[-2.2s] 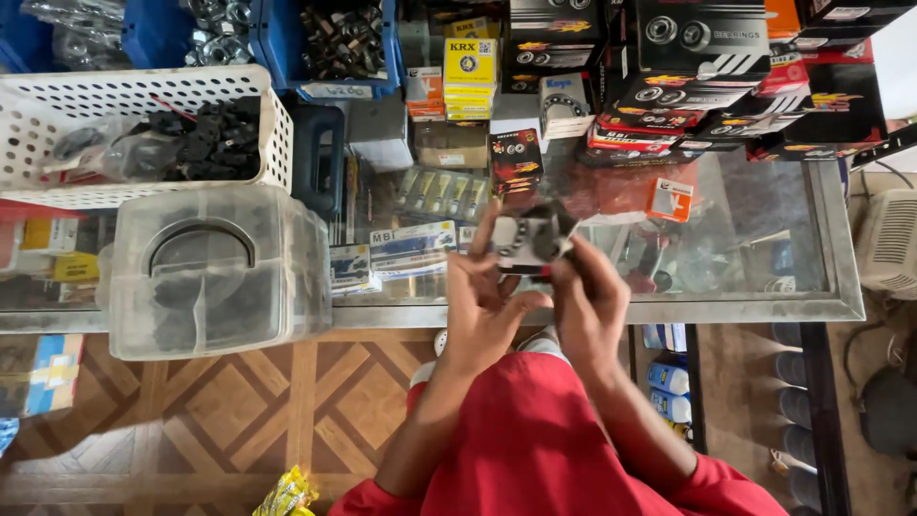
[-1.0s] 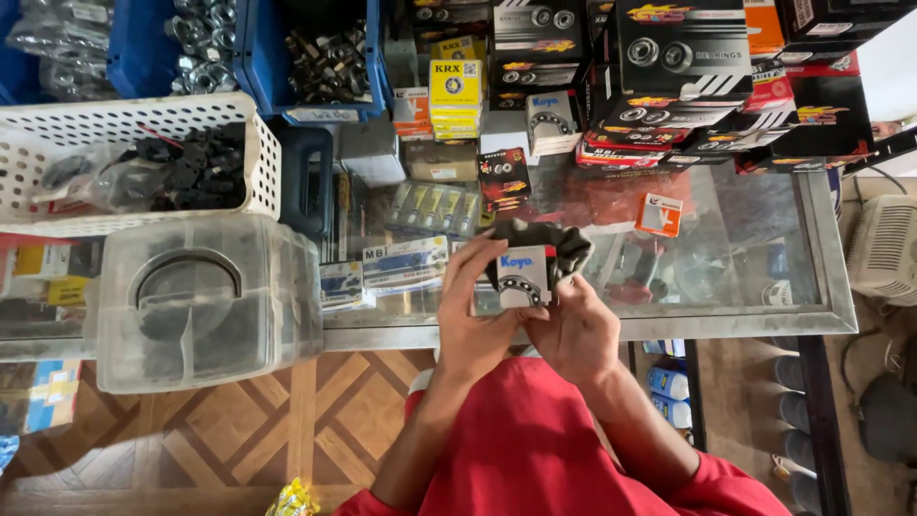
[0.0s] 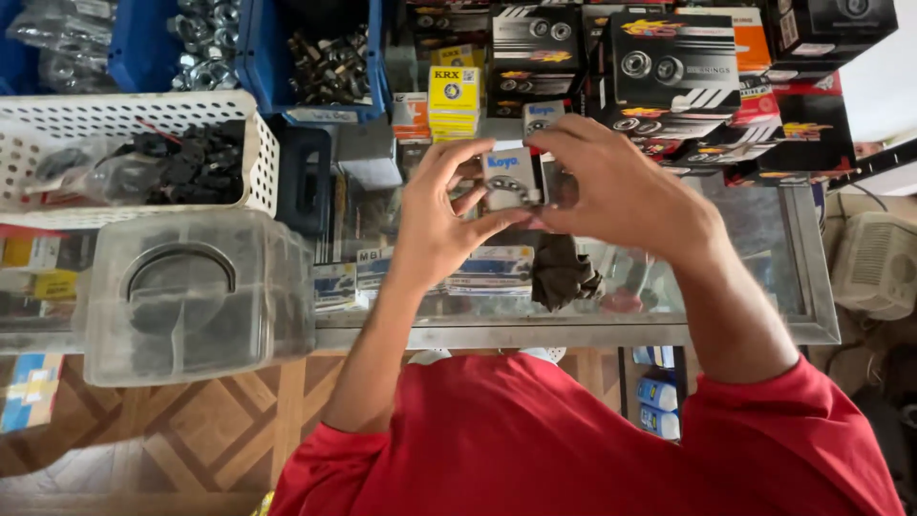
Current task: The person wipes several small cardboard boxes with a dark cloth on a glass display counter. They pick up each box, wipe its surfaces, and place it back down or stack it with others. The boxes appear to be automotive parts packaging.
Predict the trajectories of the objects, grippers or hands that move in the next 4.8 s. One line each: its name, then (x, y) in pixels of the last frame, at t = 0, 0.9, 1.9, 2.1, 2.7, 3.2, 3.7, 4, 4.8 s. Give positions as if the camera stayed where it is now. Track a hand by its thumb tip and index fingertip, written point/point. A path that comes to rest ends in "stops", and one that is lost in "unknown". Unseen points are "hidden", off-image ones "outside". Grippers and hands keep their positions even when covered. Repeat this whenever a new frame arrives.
dark cloth: (563, 274) (563, 274) (563, 274) (563, 274) (563, 274) (558, 287) (516, 292) (513, 294) (518, 283)
small orange and white bearing box: (653, 236) (653, 236) (653, 236) (653, 236) (535, 278) (503, 273) (498, 262) (500, 266) (491, 261)
left hand: (523, 216)/(496, 147) (490, 211)/(478, 132) (485, 210)/(466, 132) (465, 232)/(441, 223) (508, 272)/(529, 246) (476, 274)/(494, 242) (486, 284)/(497, 255) (488, 288)/(504, 262) (467, 269)/(487, 257)
right hand: (531, 221)/(529, 136) (519, 205)/(517, 149) (590, 220)/(584, 171) (648, 261)/(662, 203) (536, 302)/(548, 240) (551, 316)/(558, 263) (523, 307)/(521, 282) (518, 321)/(516, 299) (512, 300)/(520, 270)

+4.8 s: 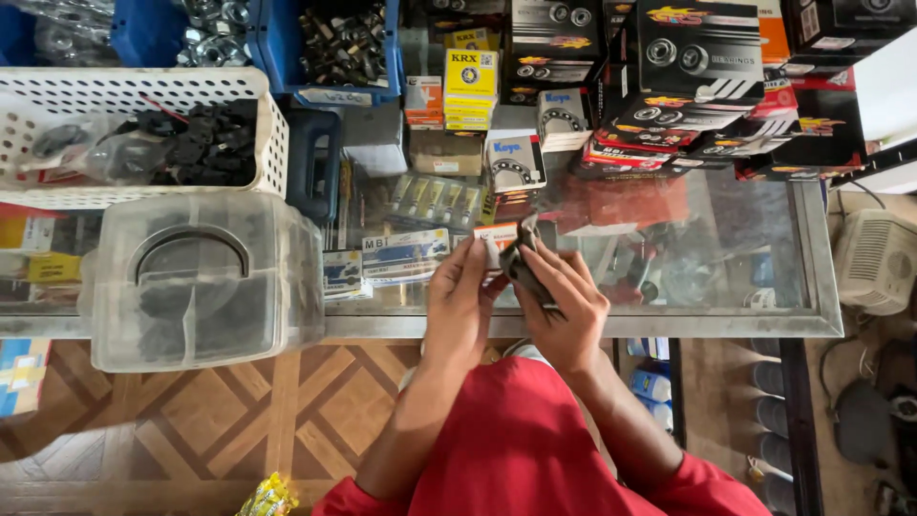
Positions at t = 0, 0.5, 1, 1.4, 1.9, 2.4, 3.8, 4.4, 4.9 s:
dark cloth: (527, 261) (534, 258) (527, 270) (550, 255) (548, 257) (546, 273) (550, 276) (562, 271) (562, 271)
small orange and white bearing box: (496, 244) (499, 255) (492, 255) (509, 256) (520, 257) (515, 281) (472, 265) (551, 240) (528, 144)
left hand: (475, 249)/(495, 237) (511, 268)/(503, 231) (503, 256)/(484, 254) (506, 258)/(495, 247) (511, 263)/(496, 263) (511, 314)/(511, 249) (488, 284)/(460, 230) (566, 262)/(543, 196) (522, 168)/(514, 102)
right hand: (521, 279)/(530, 247) (540, 286)/(536, 249) (523, 298)/(526, 265) (539, 276)/(552, 249) (528, 286)/(556, 231) (517, 284)/(518, 250) (560, 296)/(568, 264) (566, 265)/(570, 191) (548, 172)/(536, 104)

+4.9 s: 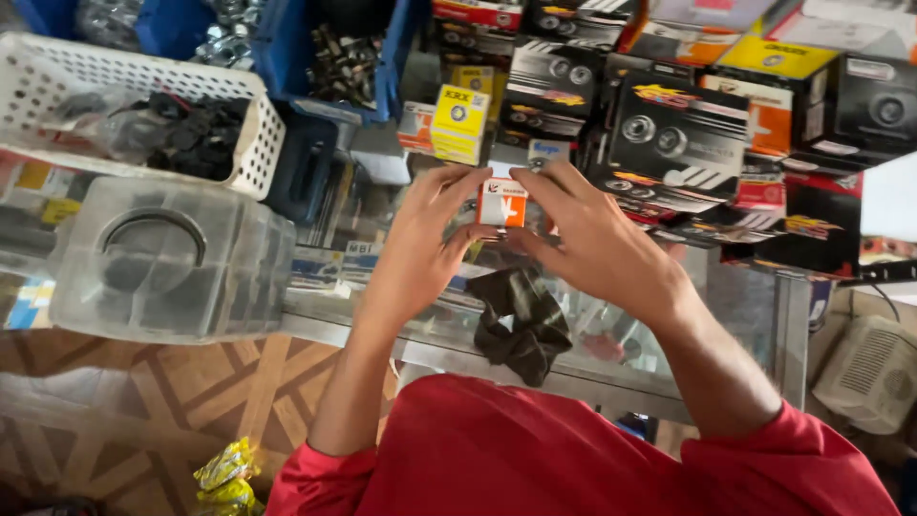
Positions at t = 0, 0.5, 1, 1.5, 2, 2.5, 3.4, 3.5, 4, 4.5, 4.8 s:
small orange and white bearing box: (503, 204) (485, 194) (486, 196) (488, 198) (496, 208) (503, 196) (520, 158) (520, 158) (523, 153) (521, 153) (511, 140)
stack of small black and red bearing boxes: hidden hidden hidden hidden (492, 250) (497, 234) (510, 194) (509, 194) (513, 188) (510, 187) (501, 175)
left hand: (487, 228)/(486, 167) (476, 221)/(474, 163) (479, 227)/(477, 169) (484, 233)/(480, 171) (476, 254)/(462, 221) (476, 228)/(476, 206) (471, 204)/(484, 188) (475, 203)/(485, 185) (488, 193)/(487, 186) stops
right hand: (508, 239)/(513, 171) (504, 224)/(506, 174) (503, 231)/(506, 180) (505, 235)/(506, 181) (506, 267)/(519, 252) (511, 247)/(525, 243) (523, 210)/(539, 221) (522, 208)/(538, 221) (525, 205)/(540, 226) (524, 209)/(542, 223) (527, 207)/(540, 203)

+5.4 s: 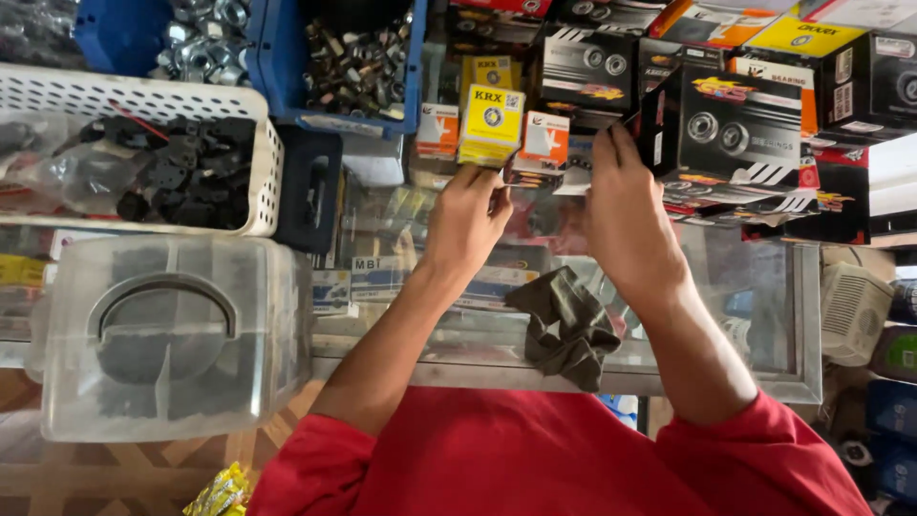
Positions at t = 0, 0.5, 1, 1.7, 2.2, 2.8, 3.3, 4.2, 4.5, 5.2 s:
dark cloth: (565, 325) (565, 325) (565, 325) (565, 325) (565, 325) (564, 323) (582, 254) (577, 236) (573, 227) (461, 262)
grey Koyo bearing box: (579, 161) hidden hidden (578, 239) (554, 249) (543, 233) (544, 240) (544, 244) (543, 240) (434, 277)
stack of grey Koyo bearing boxes: (573, 188) hidden hidden (581, 264) (596, 257) (630, 257) stops
left hand: (505, 199)/(499, 193) (504, 196)/(496, 187) (506, 201)/(496, 193) (543, 282)/(546, 213) (541, 279)/(557, 214) (533, 267)/(546, 206) (538, 280)/(556, 197) (537, 284)/(542, 159) (533, 283)/(538, 155) (459, 310)/(416, 237)
right hand: (588, 198)/(601, 131) (573, 206)/(574, 145) (589, 221)/(577, 179) (587, 270)/(594, 180) (579, 290)/(606, 218) (586, 325)/(606, 272) (585, 272)/(595, 244) (569, 260)/(572, 237) (571, 256)/(574, 233) (474, 300)/(466, 285)

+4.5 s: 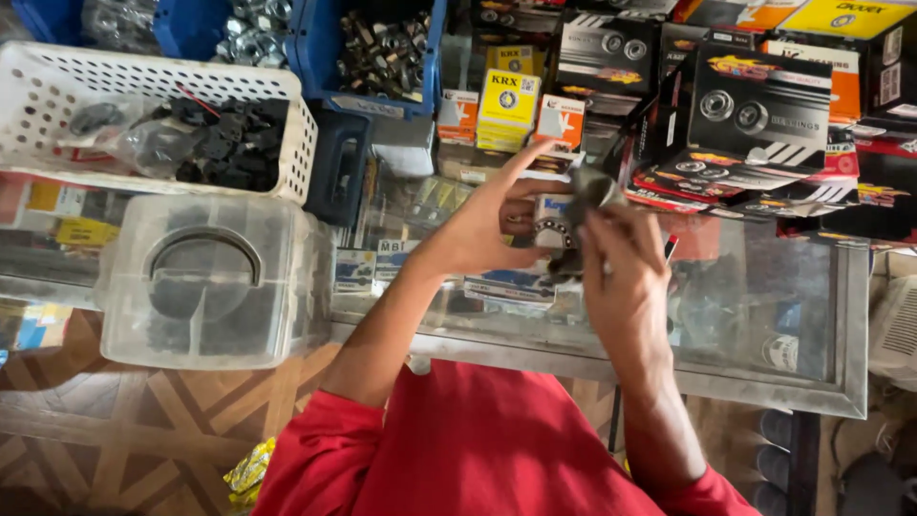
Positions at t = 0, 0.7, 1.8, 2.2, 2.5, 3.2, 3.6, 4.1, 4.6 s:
dark cloth: (587, 212) (476, 222) (540, 245) (571, 250) (577, 243) (529, 263) (529, 263) (549, 255) (598, 285)
grey Koyo bearing box: (555, 221) (444, 246) (502, 252) (508, 247) (509, 261) (496, 240) (501, 232) (513, 237) (586, 266)
left hand: (543, 264)/(553, 138) (465, 279)/(429, 208) (493, 276)/(477, 198) (502, 273)/(489, 214) (498, 283)/(492, 225) (503, 248)/(468, 206) (503, 242)/(474, 241) (516, 244)/(486, 237) (602, 276)/(566, 242)
right hand: (581, 239)/(585, 215) (475, 262)/(468, 247) (511, 299)/(539, 227) (582, 263)/(588, 249) (595, 254)/(607, 236) (532, 280)/(539, 261) (522, 281)/(539, 245) (543, 271)/(566, 226) (611, 308)/(645, 272)

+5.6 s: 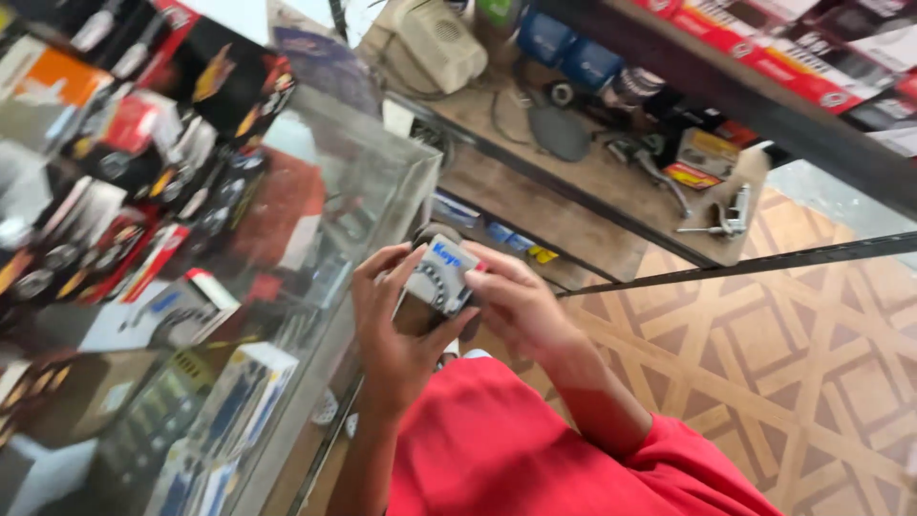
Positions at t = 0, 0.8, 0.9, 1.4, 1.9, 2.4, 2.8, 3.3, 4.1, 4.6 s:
dark cloth: (437, 294) (403, 371) (392, 376) (174, 481) (202, 476) (218, 384) (172, 453) (195, 414) (207, 452) outside
grey Koyo bearing box: (444, 275) (352, 351) (333, 359) (184, 486) (148, 473) (158, 499) (203, 483) (187, 469) (94, 495) (175, 434)
left hand: (474, 313)/(419, 250) (370, 370)/(296, 333) (351, 390)/(276, 350) (233, 481)/(112, 478) (177, 507)/outside (214, 505)/(103, 494) (246, 493)/(132, 458) (219, 496)/(141, 513) (179, 485)/outside (210, 476)/(77, 485)
right hand: (475, 272)/(449, 249) (377, 334)/(355, 341) (358, 339)/(348, 348) (241, 511)/(190, 484) (219, 424)/(192, 435) (235, 424)/(218, 398) (281, 512)/(136, 486) (216, 428)/(163, 418) (252, 493)/(223, 457) (203, 424)/(171, 410)

